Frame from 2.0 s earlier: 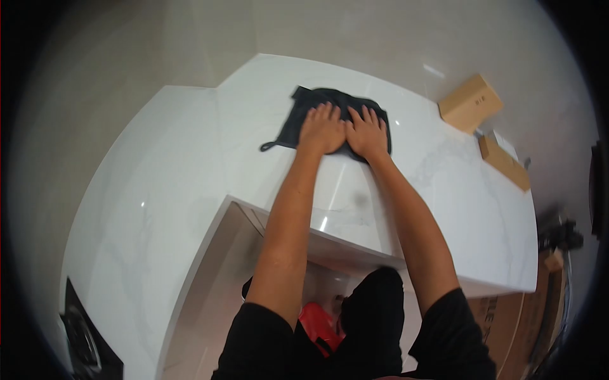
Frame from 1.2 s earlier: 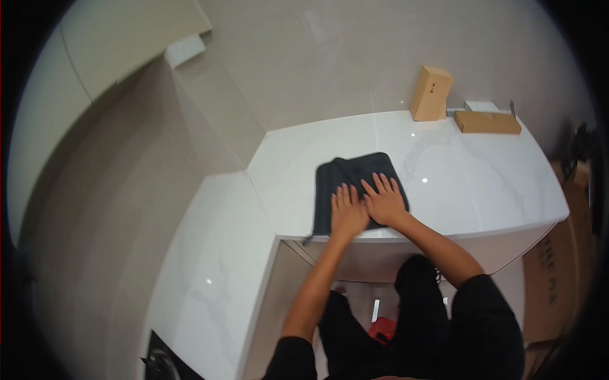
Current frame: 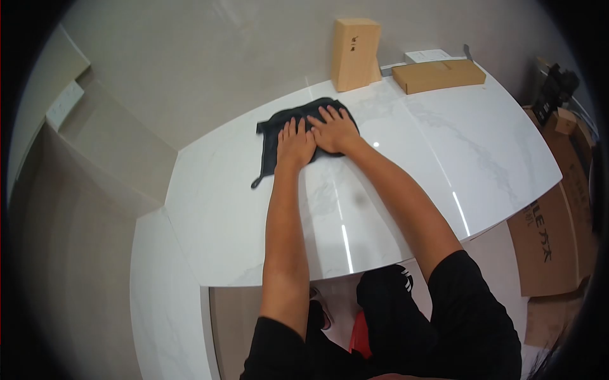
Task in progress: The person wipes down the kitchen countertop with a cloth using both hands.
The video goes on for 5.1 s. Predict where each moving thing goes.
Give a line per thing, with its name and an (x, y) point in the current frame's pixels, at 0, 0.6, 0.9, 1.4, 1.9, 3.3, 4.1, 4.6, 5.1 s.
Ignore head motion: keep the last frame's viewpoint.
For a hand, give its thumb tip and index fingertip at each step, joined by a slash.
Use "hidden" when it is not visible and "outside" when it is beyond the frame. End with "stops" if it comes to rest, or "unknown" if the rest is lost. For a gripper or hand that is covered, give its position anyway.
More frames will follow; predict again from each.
dark gray cloth: (304, 133) (321, 163) (409, 211) (400, 165) (376, 121) (377, 133) (425, 213) (435, 176) (429, 132)
left hand: (310, 133)/(300, 120) (332, 174)/(315, 155) (421, 227)/(406, 197) (412, 170)/(395, 147) (384, 119)/(370, 107) (380, 142)/(367, 125) (427, 237)/(415, 206) (449, 187)/(437, 158) (444, 139)/(430, 118)
right hand: (314, 130)/(312, 116) (335, 170)/(332, 148) (427, 228)/(422, 198) (416, 167)/(409, 145) unknown

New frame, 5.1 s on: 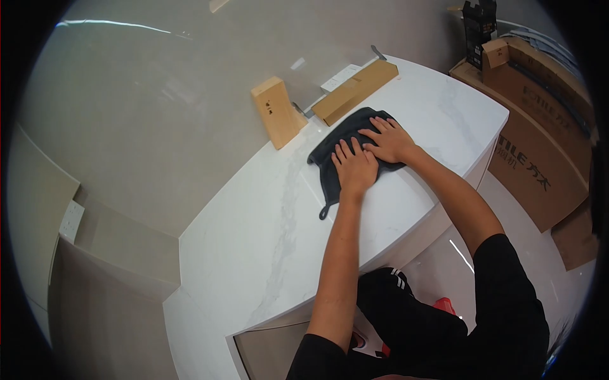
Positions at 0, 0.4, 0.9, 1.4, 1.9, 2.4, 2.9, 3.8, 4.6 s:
dark gray cloth: (354, 151) (350, 135) (349, 133) (343, 149) (356, 194) (385, 189) (384, 159) (366, 124) (367, 140)
left hand: (367, 151)/(351, 139) (357, 135)/(345, 124) (354, 132)/(345, 125) (353, 157)/(344, 147) (367, 207)/(352, 190) (402, 205)/(386, 184) (397, 167)/(379, 151) (374, 120)/(361, 116) (378, 147)/(363, 134)
right hand: (366, 146)/(363, 130) (358, 129)/(357, 116) (353, 127)/(355, 112) (358, 142)/(360, 128) (377, 190)/(379, 168) (408, 185)/(413, 161) (397, 149)/(399, 131) (372, 110)/(377, 97) (383, 134)/(382, 118)

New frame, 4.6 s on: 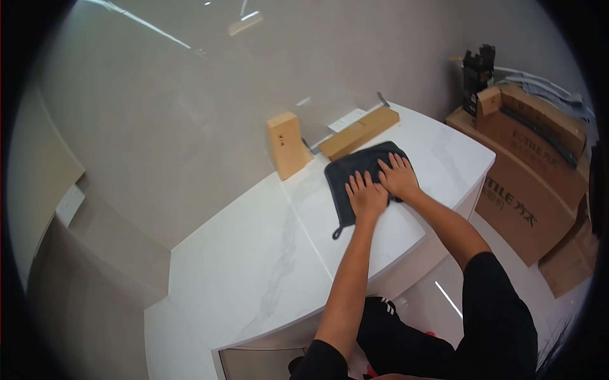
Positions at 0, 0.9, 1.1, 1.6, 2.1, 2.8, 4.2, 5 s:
dark gray cloth: (366, 179) (270, 250) (262, 241) (261, 234) (270, 298) (222, 286) (251, 301) (238, 269)
left hand: (376, 184)/(364, 172) (274, 252)/(267, 240) (266, 241)/(257, 231) (264, 238)/(257, 229) (285, 312)/(272, 296) (224, 289)/(214, 283) (252, 310)/(239, 299) (242, 272)/(234, 263)
right hand: (381, 174)/(382, 160) (281, 249)/(277, 232) (270, 238)/(267, 223) (271, 238)/(267, 223) (289, 303)/(280, 284) (226, 283)/(222, 270) (255, 310)/(250, 292) (242, 266)/(240, 252)

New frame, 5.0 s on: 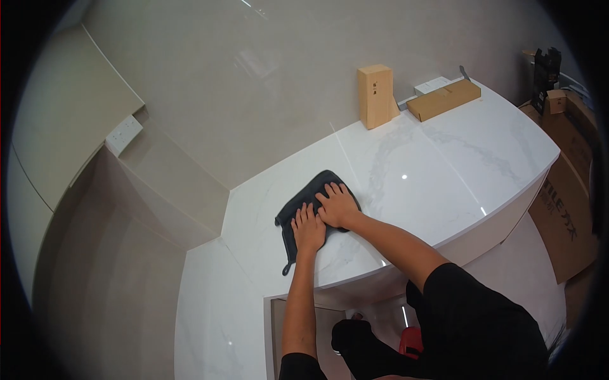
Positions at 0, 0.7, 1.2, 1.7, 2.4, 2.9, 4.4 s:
dark gray cloth: (314, 211) (322, 226) (325, 241) (310, 205) (310, 229) (250, 293) (224, 285)
left hand: (319, 215)/(309, 205) (328, 235)/(314, 222) (332, 243)/(319, 229) (309, 203)/(297, 195) (311, 235)/(297, 224) (250, 300)/(237, 293) (219, 289)/(211, 285)
right hand: (321, 208)/(319, 194) (334, 228)/(332, 209) (336, 240)/(332, 218) (312, 202)/(313, 184) (316, 231)/(314, 212) (255, 297)/(251, 279) (225, 287)/(222, 274)

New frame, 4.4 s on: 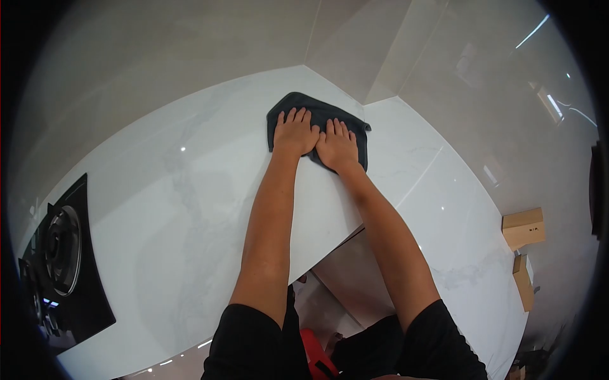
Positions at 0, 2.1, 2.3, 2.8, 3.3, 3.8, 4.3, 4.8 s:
dark gray cloth: (318, 131) hidden hidden hidden hidden (417, 211) (419, 184) (411, 177)

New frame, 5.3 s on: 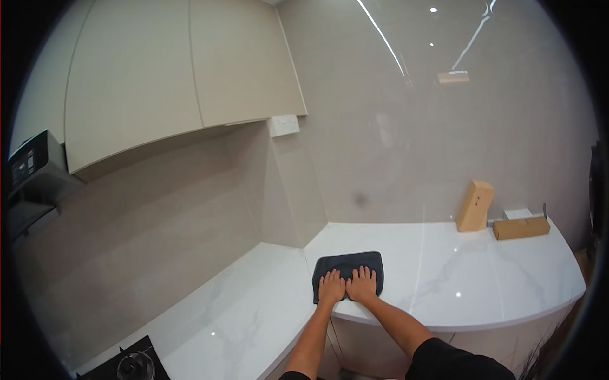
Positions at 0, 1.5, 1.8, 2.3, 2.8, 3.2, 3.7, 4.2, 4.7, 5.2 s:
dark gray cloth: (348, 275) (356, 268) (355, 266) (355, 273) (361, 284) (356, 283) (356, 273) (353, 268) (359, 277) (364, 285)
left hand: (343, 279)/(337, 271) (352, 268)/(347, 260) (352, 265)/(346, 258) (355, 278)/(348, 270) (357, 293)/(349, 282) (352, 285)/(346, 275) (353, 273)/(346, 264) (323, 258)/(329, 255) (325, 275)/(329, 271) (341, 268)/(343, 273)
right hand: (349, 280)/(356, 270) (356, 268)/(361, 259) (356, 265)/(361, 256) (356, 278)/(358, 268) (359, 294)/(359, 282) (355, 285)/(355, 276) (355, 276)/(355, 267) (351, 268)/(355, 258) (362, 279)/(367, 270) (378, 267)/(367, 270)

